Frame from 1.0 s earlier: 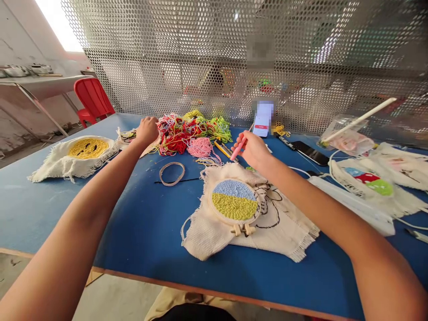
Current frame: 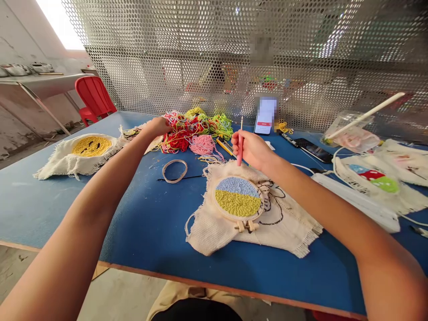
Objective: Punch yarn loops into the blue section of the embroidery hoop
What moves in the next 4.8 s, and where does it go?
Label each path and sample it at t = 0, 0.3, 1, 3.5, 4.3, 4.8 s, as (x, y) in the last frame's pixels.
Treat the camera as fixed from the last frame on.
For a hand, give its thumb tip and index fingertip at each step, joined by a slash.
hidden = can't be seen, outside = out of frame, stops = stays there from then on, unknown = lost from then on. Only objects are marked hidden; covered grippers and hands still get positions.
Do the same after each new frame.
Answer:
pink punch needle: (240, 146) (241, 146) (248, 145) (320, 108) (246, 135) (247, 145)
left hand: (172, 130)/(169, 130) (171, 119)/(170, 120) (254, 112)/(249, 124) (225, 130)/(219, 134) (204, 138)/(200, 138) (185, 136)/(182, 135)
right hand: (237, 133)/(235, 137) (238, 132)/(236, 136) (237, 130)/(237, 128) (298, 93)/(298, 100) (241, 135)/(237, 142) (249, 147)/(245, 148)

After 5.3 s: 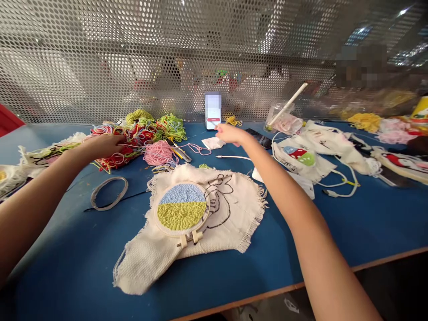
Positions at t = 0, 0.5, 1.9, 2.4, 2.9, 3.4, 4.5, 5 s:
pink punch needle: (218, 128) hidden (264, 93) hidden hidden hidden hidden hidden
red and multicolored yarn tangle: (120, 146) (120, 146) (120, 146) (120, 146) (120, 146) (122, 148) hidden (110, 142)

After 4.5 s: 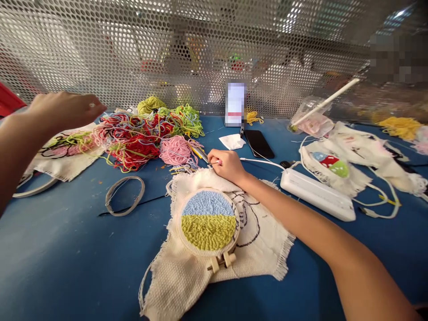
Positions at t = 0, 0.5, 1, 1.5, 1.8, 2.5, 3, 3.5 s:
pink punch needle: hidden hidden hidden hidden (218, 160) (227, 155) (267, 124) (344, 77)
pink yarn bundle: (176, 151) (176, 151) (176, 151) (177, 154) (176, 145) (149, 119) (67, 80) (84, 146)
red and multicolored yarn tangle: hidden (127, 139) (111, 155) stops
right hand: (216, 161)/(209, 163) (216, 160)/(209, 164) (217, 164)/(212, 167) (217, 163)/(212, 167) (216, 160)/(210, 164) (202, 148)/(197, 153) (241, 118)/(233, 115) (325, 87)/(296, 60)

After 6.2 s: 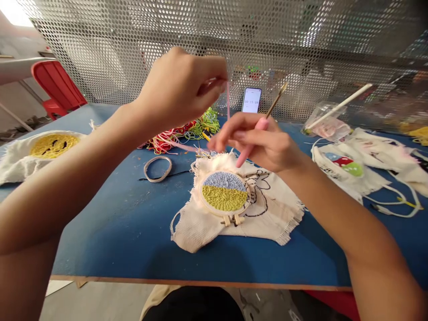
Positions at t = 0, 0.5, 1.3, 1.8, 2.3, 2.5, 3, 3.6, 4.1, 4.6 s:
pink punch needle: (257, 131) (287, 117) (245, 194) (251, 172) (258, 170) (257, 155) (234, 152) (234, 150) (242, 150) (245, 142)
left hand: (216, 83)/(213, 89) (123, 117)/(118, 121) (192, 131)/(191, 133) (185, 112)/(183, 112) (156, 55)/(158, 67) (150, 40)/(154, 57) (111, 9)/(120, 32) (207, 117)/(209, 112) (209, 142)/(208, 147) (223, 147)/(225, 151)
right hand: (234, 133)/(220, 141) (261, 121)/(252, 128) (246, 190)/(233, 197) (248, 174)/(234, 181) (250, 173)/(237, 177) (244, 160)/(233, 161) (216, 154)/(211, 166) (212, 149)/(214, 160) (222, 143)/(214, 152) (224, 145)/(217, 132)

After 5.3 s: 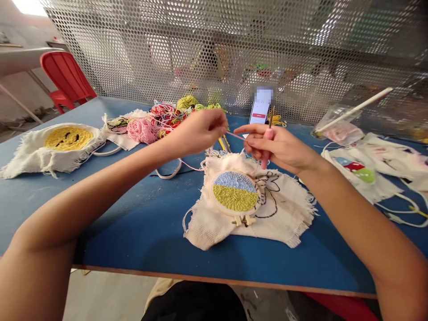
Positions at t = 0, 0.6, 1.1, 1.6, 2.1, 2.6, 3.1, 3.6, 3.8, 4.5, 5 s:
pink punch needle: (268, 140) (269, 145) (266, 145) (267, 143) (268, 142) (256, 153) (260, 144) (259, 149) (261, 143) (261, 144) (263, 148)
left hand: (224, 130)/(224, 134) (199, 112)/(200, 114) (240, 155)/(238, 157) (244, 153)/(247, 142) (248, 151)/(240, 158) (238, 146)/(235, 151) (241, 153)/(237, 159) (233, 151)/(234, 156) (238, 152)/(239, 157) (238, 149)/(239, 152) (236, 144)/(238, 146)
right hand: (246, 142)/(235, 133) (248, 148)/(253, 154) (245, 148)/(242, 148) (242, 147)/(246, 152) (244, 148)/(252, 152) (246, 149)/(244, 153) (241, 150)/(246, 155) (243, 148)/(250, 153) (241, 146)/(249, 150) (243, 144)/(249, 148) (246, 144)/(249, 150)

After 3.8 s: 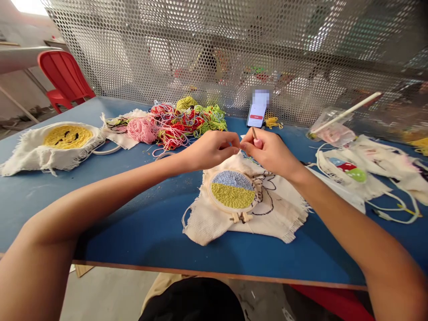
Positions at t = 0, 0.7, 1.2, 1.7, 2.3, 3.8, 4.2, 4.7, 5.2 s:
pink punch needle: (257, 143) (258, 143) (260, 148) (259, 145) (260, 146) (256, 132) (251, 134) (261, 126) (256, 129)
left hand: (236, 151)/(236, 156) (236, 148)/(236, 151) (234, 143)/(235, 145) (234, 139)/(236, 141) (236, 139)/(239, 142) (237, 139)/(234, 140) (224, 136)/(234, 129) (234, 130)/(221, 137) (232, 133)/(221, 137)
right hand: (239, 146)/(246, 150) (241, 144)/(246, 147) (243, 143)/(247, 149) (237, 145)/(245, 151) (238, 144)/(246, 150) (288, 104)/(259, 134) (282, 106)/(256, 135) (286, 100)/(268, 125) (282, 103)/(263, 130)

